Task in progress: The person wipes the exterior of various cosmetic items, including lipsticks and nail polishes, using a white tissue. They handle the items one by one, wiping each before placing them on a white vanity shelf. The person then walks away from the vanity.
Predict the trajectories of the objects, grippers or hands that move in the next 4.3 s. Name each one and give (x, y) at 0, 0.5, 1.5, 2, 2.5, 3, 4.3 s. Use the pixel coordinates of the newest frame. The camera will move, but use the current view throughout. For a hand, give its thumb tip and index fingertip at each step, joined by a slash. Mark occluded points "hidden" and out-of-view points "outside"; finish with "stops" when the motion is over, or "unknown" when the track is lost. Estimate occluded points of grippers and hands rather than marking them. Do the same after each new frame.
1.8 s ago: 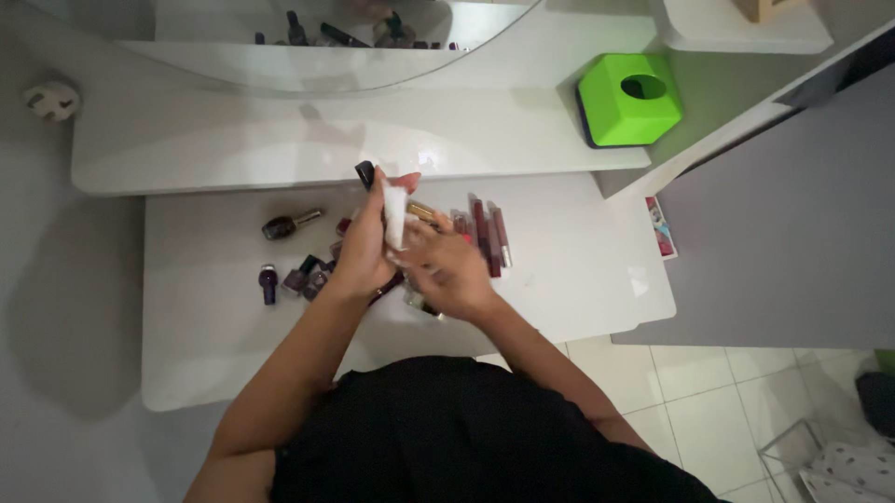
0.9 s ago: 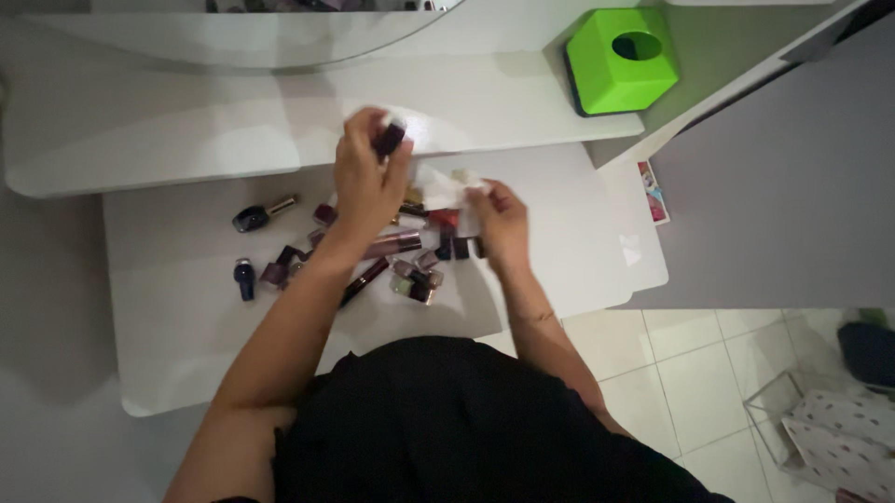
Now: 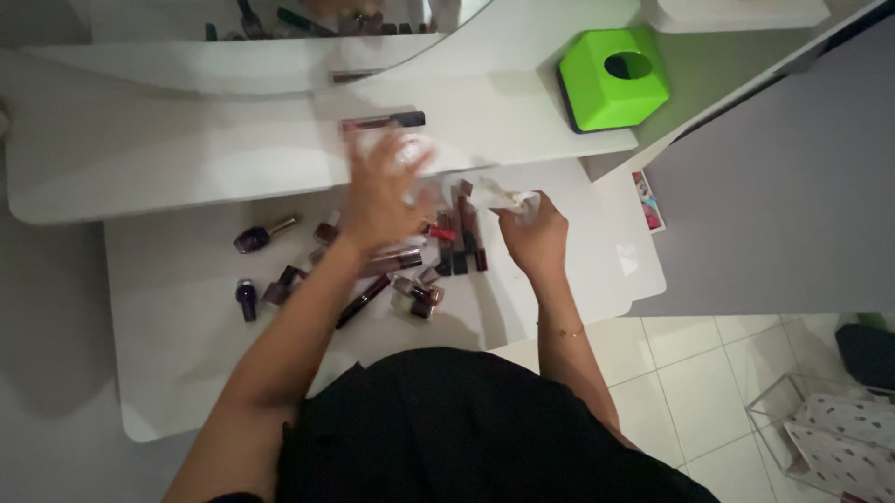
white tissue: (506, 200) (509, 153) (403, 214) (433, 216) (376, 190) (427, 217) (502, 226)
pink lip gloss with silver cap: hidden (406, 214) (361, 205) (415, 261) (377, 191) (364, 196) (402, 168)
left hand: (435, 187)/(428, 150) (412, 226)/(401, 195) (364, 223)/(360, 189) (428, 252)/(432, 269) (361, 211)/(401, 222) (373, 208)/(380, 174) (401, 163)/(401, 151)
right hand: (504, 208)/(517, 199) (519, 167)/(514, 171) (431, 206)/(407, 198) (450, 207)/(445, 186) (391, 256)/(383, 254) (446, 204)/(430, 188) (512, 227)/(513, 220)

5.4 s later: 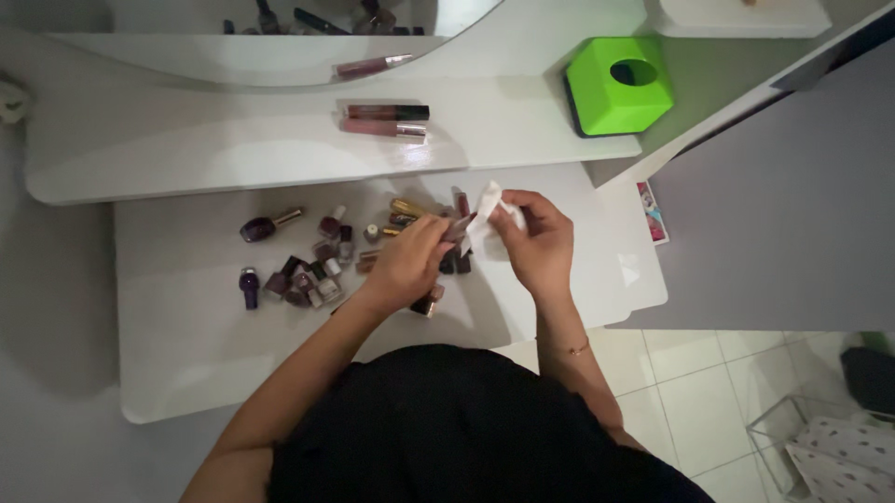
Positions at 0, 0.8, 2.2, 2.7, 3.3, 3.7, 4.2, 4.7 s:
white tissue: (491, 207) (447, 204) (437, 215) (427, 206) (469, 211) (525, 213) (454, 246) (470, 223)
slim lip gloss with burgundy cap: (459, 228) (456, 209) (416, 191) (385, 179) (387, 129) (382, 130) stops
rose lip gloss with square black cap: (460, 248) (460, 248) (460, 248) (460, 248) (460, 248) (460, 248) (448, 240) (435, 232)
left hand: (448, 246)/(451, 228) (443, 246)/(450, 232) (408, 207)/(405, 187) (396, 186)/(388, 167) (370, 142)/(365, 119) (384, 173)/(378, 150) (416, 245)/(414, 227) (437, 237)/(435, 212)
right hand: (496, 213)/(500, 201) (463, 217)/(452, 218) (442, 217)/(436, 215) (433, 205)/(427, 200) (488, 208)/(472, 202) (545, 212)/(533, 208) (457, 259)/(477, 244) (474, 228)/(476, 220)

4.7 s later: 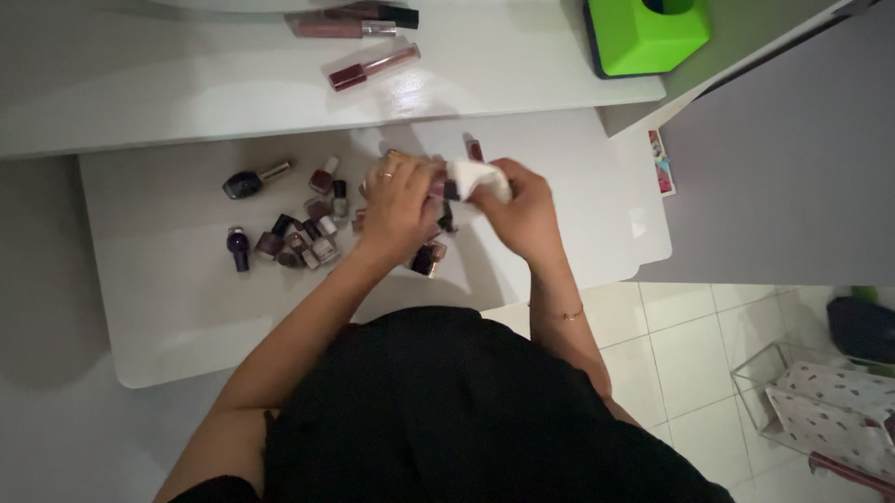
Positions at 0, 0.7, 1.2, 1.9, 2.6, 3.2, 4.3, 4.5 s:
white tissue: (478, 179) (372, 142) (424, 124) (247, 172) (276, 192) (275, 236) (435, 202) (480, 173)
rose lip gloss with square black cap: (439, 187) (386, 190) (334, 201) (262, 222) (235, 194) (125, 177) (312, 174) (322, 104)
left hand: (442, 194)/(439, 166) (399, 204)/(390, 198) (342, 218)/(329, 195) (222, 192)/(287, 180) (214, 188)/(272, 194) (27, 173)/(179, 90) (329, 182)/(307, 145) (330, 122)/(317, 92)
right hand: (483, 185)/(485, 175) (398, 167)/(396, 142) (433, 164)/(437, 139) (300, 211)/(271, 177) (322, 202)/(284, 159) (316, 236)/(305, 243) (467, 210)/(451, 186) (480, 179)/(485, 161)

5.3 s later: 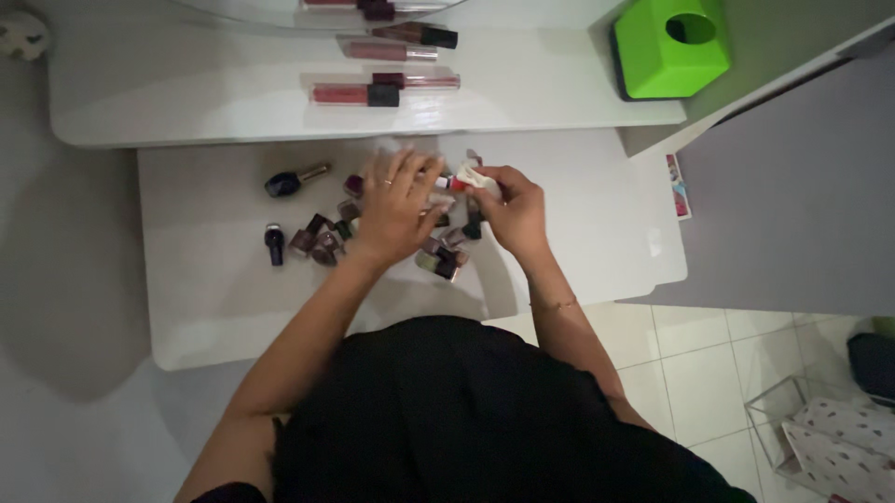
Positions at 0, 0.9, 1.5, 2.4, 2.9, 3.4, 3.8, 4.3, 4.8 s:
white tissue: (475, 177) (437, 160) (444, 156) (507, 161) (457, 189) (448, 176) (463, 182) (502, 164) (448, 179)
lipstick with bright red cap: (441, 182) (439, 158) (417, 149) (445, 99) (438, 103) stops
pair of gold lipstick tubes: (434, 177) (434, 177) (434, 177) (434, 177) (434, 177) (422, 176) (442, 162) (421, 176) (432, 210)
left hand: (444, 207)/(437, 163) (420, 182)/(442, 200) (403, 149)/(438, 147) (437, 102)/(450, 83) (429, 142)/(443, 117) (410, 181)/(422, 155) (439, 185)/(411, 169) (441, 191)/(448, 177) (437, 226)/(437, 197)
right hand: (473, 188)/(477, 173) (443, 202)/(434, 190) (440, 207)/(440, 185) (520, 168)/(514, 165) (468, 204)/(470, 184) (442, 203)/(449, 175) (450, 194)/(464, 172) (522, 155)/(512, 159) (451, 192)/(454, 162)

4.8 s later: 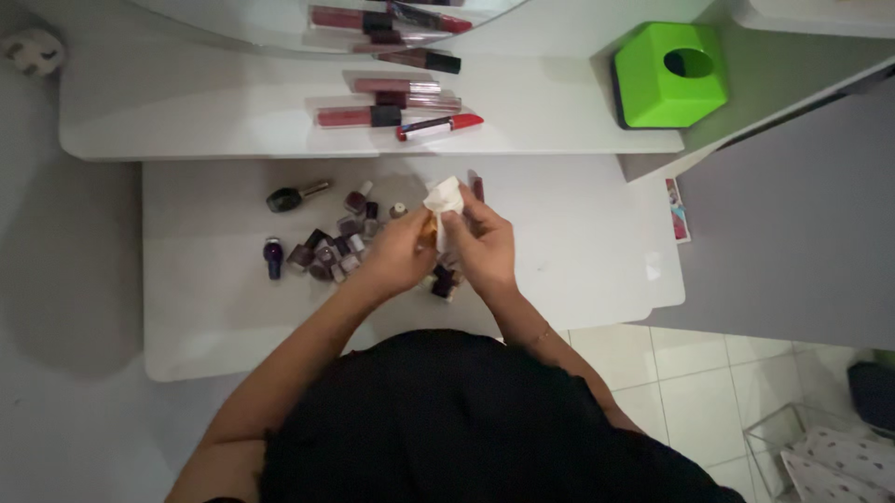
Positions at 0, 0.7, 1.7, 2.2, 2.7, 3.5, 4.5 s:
white tissue: (445, 201) (474, 199) (469, 224) (429, 217) (409, 206) (337, 206) (375, 242)
pair of gold lipstick tubes: (429, 228) (438, 221) (435, 241) (386, 231) (348, 224) (330, 193) (364, 230)
left hand: (432, 247)/(433, 218) (453, 231)/(455, 222) (456, 243)/(461, 245) (409, 229)/(419, 235) (345, 232)/(357, 231) (331, 220)/(328, 194) (367, 255)/(363, 233)
right hand: (447, 215)/(451, 185) (483, 200)/(474, 187) (489, 222)/(490, 212) (450, 230)/(448, 203) (426, 219)/(415, 214) (354, 233)/(356, 208) (378, 262)/(372, 246)

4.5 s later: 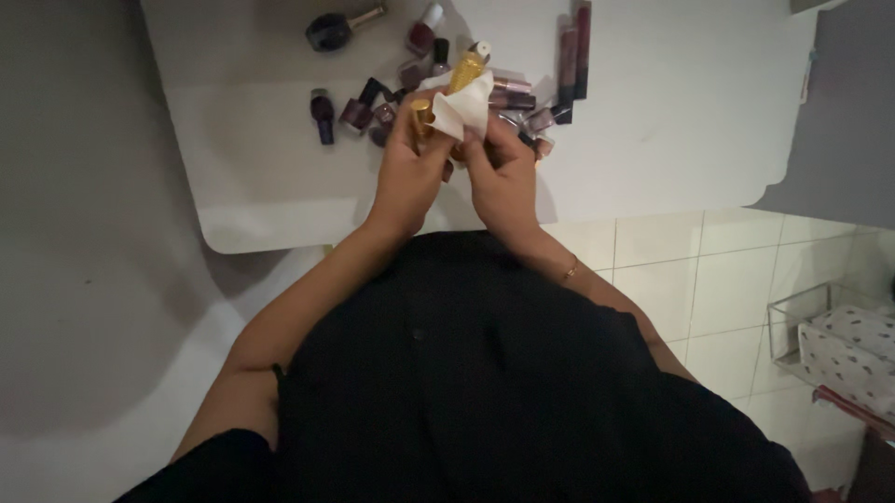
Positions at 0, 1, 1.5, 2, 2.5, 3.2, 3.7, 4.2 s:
white tissue: (464, 108) (466, 96) (432, 81) (444, 90) (477, 86) (473, 57) (512, 67) (545, 53)
pair of gold lipstick tubes: (450, 91) (445, 91) (420, 47) (412, 48) (447, 103) (459, 74) (464, 89) (456, 93)
left hand: (456, 126)/(449, 94) (437, 110)/(442, 114) (430, 83)/(429, 58) (430, 75)/(410, 44) (454, 109)/(444, 67) (464, 106)/(463, 72) (464, 102)/(478, 92) (461, 95)/(475, 94)
right hand: (467, 136)/(458, 113) (477, 123)/(468, 111) (445, 121)/(444, 89) (447, 117)/(436, 112) (475, 99)/(462, 82) (527, 83)/(494, 45) (547, 54)/(530, 59) (589, 44)/(579, 35)

